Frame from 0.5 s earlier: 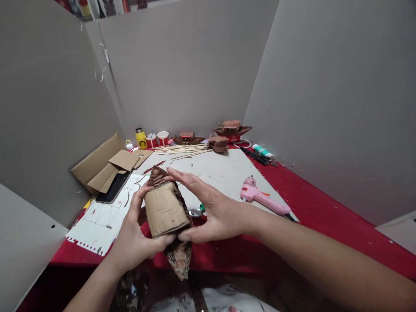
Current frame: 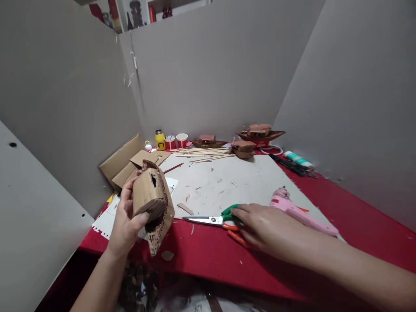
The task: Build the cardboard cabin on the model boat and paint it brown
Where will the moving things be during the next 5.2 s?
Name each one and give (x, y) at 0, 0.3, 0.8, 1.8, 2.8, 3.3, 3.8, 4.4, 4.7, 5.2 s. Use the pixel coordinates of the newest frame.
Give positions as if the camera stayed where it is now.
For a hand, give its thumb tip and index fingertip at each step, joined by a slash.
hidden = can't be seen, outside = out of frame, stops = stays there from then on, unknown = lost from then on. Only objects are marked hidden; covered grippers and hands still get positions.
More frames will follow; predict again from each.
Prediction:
cardboard model boat with unpainted cabin: (153, 204) (155, 208) (152, 210) (171, 219) (179, 222) (176, 223) (148, 195) (125, 197) (140, 198) (157, 198)
scissors with green and orange handles: (220, 221) (220, 221) (249, 209) (222, 208) (234, 217) (244, 216) (242, 201) (211, 272) (221, 234) (231, 255)
narrow cardboard scrap: (185, 208) (185, 208) (185, 208) (185, 208) (185, 208) (185, 208) (185, 208) (180, 278) hidden hidden
small rounded cardboard scrap: (167, 256) (167, 256) (167, 256) (167, 256) (167, 256) (167, 256) (167, 256) (167, 285) hidden hidden
left hand: (149, 212)/(140, 178) (150, 215)/(139, 181) (161, 230)/(126, 186) (166, 219)/(160, 188) (177, 221)/(171, 188) (175, 221)/(169, 188) (154, 220)/(143, 198) (138, 212)/(103, 177) (148, 211)/(122, 175) (164, 213)/(138, 173)
right hand: (240, 223)/(238, 224) (239, 224)/(240, 227) (257, 216)/(249, 205) (228, 220)/(232, 201) (246, 233)/(248, 216) (253, 228)/(260, 217) (238, 214)/(251, 214) (229, 282)/(235, 276) (229, 244)/(241, 249) (242, 275)/(258, 285)

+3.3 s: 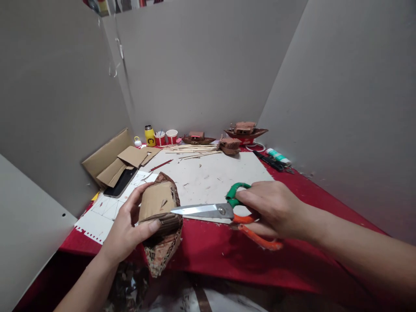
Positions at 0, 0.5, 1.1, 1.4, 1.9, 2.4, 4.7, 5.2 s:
cardboard model boat with unpainted cabin: (161, 221) (134, 193) (106, 196) (123, 197) (141, 196) (145, 207) (175, 201) (175, 201)
scissors with green and orange handles: (226, 211) (226, 196) (195, 266) (206, 228) (215, 248) (248, 239) (211, 188) (212, 186)
narrow cardboard scrap: (171, 206) (171, 206) (163, 275) hidden hidden hidden hidden hidden
small rounded cardboard scrap: (152, 253) (152, 253) (151, 283) hidden hidden hidden hidden hidden
left hand: (158, 219)/(154, 185) (140, 219)/(128, 196) (121, 211)/(80, 175) (132, 210)/(104, 173) (149, 211)/(122, 171) (143, 207)/(141, 179) unknown
right hand: (234, 223)/(241, 212) (222, 209)/(234, 208) (211, 274)/(217, 268) (213, 238)/(224, 243) (223, 268)/(238, 275) (254, 260)/(267, 250) (197, 201)/(211, 198) (198, 200)/(212, 198)

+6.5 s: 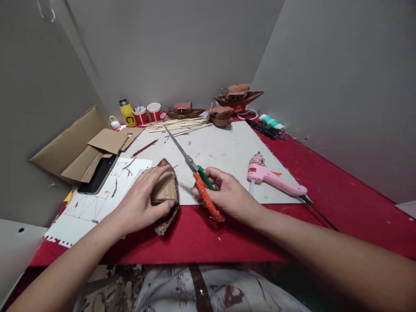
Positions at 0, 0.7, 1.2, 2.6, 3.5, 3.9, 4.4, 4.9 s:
cardboard model boat with unpainted cabin: (165, 195) (164, 194) (144, 196) (145, 216) (151, 219) (151, 217) (152, 220) (155, 221)
scissors with green and orange handles: (194, 169) (197, 168) (208, 168) (198, 200) (201, 199) (204, 202) (208, 202) (211, 205)
left hand: (172, 201)/(173, 168) (174, 202)/(169, 165) (147, 198)/(133, 158) (146, 211)/(142, 177) (154, 212)/(148, 182) (156, 212)/(148, 181) (157, 216)/(152, 181) (165, 217)/(154, 180)
right hand: (186, 193)/(201, 186) (188, 191)/(202, 184) (197, 191)/(213, 186) (208, 210)/(216, 199) (213, 214)/(221, 197) (219, 218)/(227, 204) (218, 214)/(231, 200) (225, 217)/(236, 209)

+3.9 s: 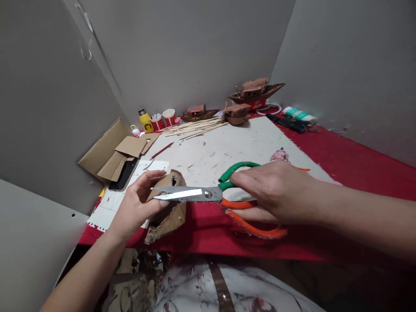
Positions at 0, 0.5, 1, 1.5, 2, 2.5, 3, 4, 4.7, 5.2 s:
cardboard model boat with unpainted cabin: (168, 205) (169, 208) (172, 210) (168, 198) (189, 182) stops
scissors with green and orange handles: (216, 194) (220, 194) (224, 199) (231, 180) (240, 164) (237, 181) (237, 190) (236, 197) (234, 204) (238, 196)
clear plastic ruler: hidden hidden hidden hidden (139, 208) (142, 182) (138, 180) (142, 167) (136, 173) (136, 173)
left hand: (172, 199)/(165, 176) (173, 204)/(168, 176) (180, 205)/(170, 176) (180, 206)/(164, 165) (179, 179)/(171, 152) (167, 193)/(166, 177) (149, 219)/(153, 200) (156, 166)/(155, 160) (129, 245)/(127, 222) (140, 226)/(135, 213)
right hand: (230, 207)/(240, 197) (229, 204)/(244, 193) (237, 208)/(251, 203) (237, 193)/(251, 190) (231, 180)/(250, 189) (228, 200)/(247, 205) (232, 208)/(248, 213) (234, 214)/(254, 218) (234, 226)/(249, 225) (236, 216)/(252, 220)

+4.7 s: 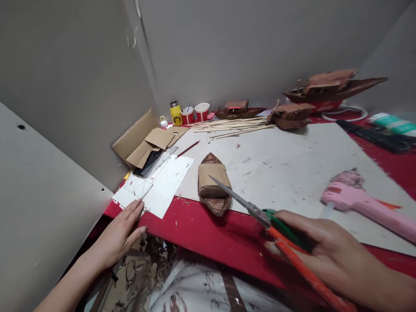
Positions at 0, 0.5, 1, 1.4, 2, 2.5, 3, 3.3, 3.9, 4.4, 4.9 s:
cardboard model boat with unpainted cabin: (214, 184) (214, 184) (214, 181) (214, 179) (226, 201) (222, 195) (220, 192) (221, 192) (227, 192) (214, 180) (207, 176)
scissors with green and orange handles: (265, 219) (273, 211) (275, 197) (277, 192) (262, 173) (242, 180) (240, 184) (240, 180) (259, 174) (245, 166) (275, 184)
left hand: (145, 226)/(145, 205) (158, 212)/(154, 199) (211, 193)/(203, 161) (218, 184)/(209, 160) (234, 203)/(227, 170) (225, 204)/(224, 157) (222, 201)/(227, 147) (226, 204)/(231, 144) (228, 202)/(221, 134) (210, 155)/(230, 160) (200, 151)/(216, 159)
right hand: (260, 242)/(280, 247) (266, 233)/(286, 242) (265, 220)/(282, 227) (265, 215)/(286, 222) (241, 204)/(266, 195) (232, 205)/(244, 184) (235, 205)/(230, 171) (238, 207)/(237, 182) (238, 205)/(254, 176) (232, 199)/(240, 169) (270, 195)/(288, 185)

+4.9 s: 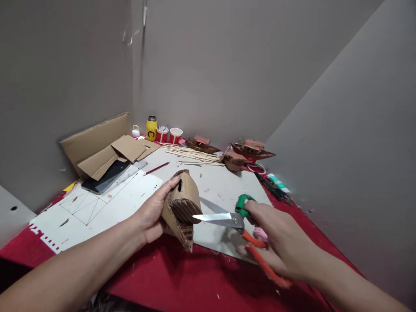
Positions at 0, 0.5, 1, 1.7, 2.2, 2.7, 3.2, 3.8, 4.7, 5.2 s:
cardboard model boat with unpainted cabin: (182, 206) (184, 210) (183, 210) (184, 211) (184, 213) (185, 210) (187, 213) (188, 215) stops
scissors with green and orange handles: (239, 224) (227, 215) (226, 215) (229, 219) (234, 223) (247, 223) (250, 225) (253, 227) (252, 227) (252, 223)
left hand: (179, 178)/(192, 189) (182, 183)/(195, 191) (181, 183)/(193, 190) (182, 183)/(193, 187) (186, 186)/(193, 187) (185, 185)/(191, 191) (189, 187)/(194, 190) (192, 189)/(194, 192) (191, 190)/(197, 198) (190, 191)/(196, 197)
right hand: (235, 235)/(248, 226) (227, 228)/(235, 213) (229, 229)/(237, 216) (230, 234)/(247, 230) (241, 232)/(258, 235) (255, 228)/(276, 231) (262, 227)/(284, 235) (271, 228)/(294, 236) (270, 234)/(288, 236) (267, 229)/(289, 228)

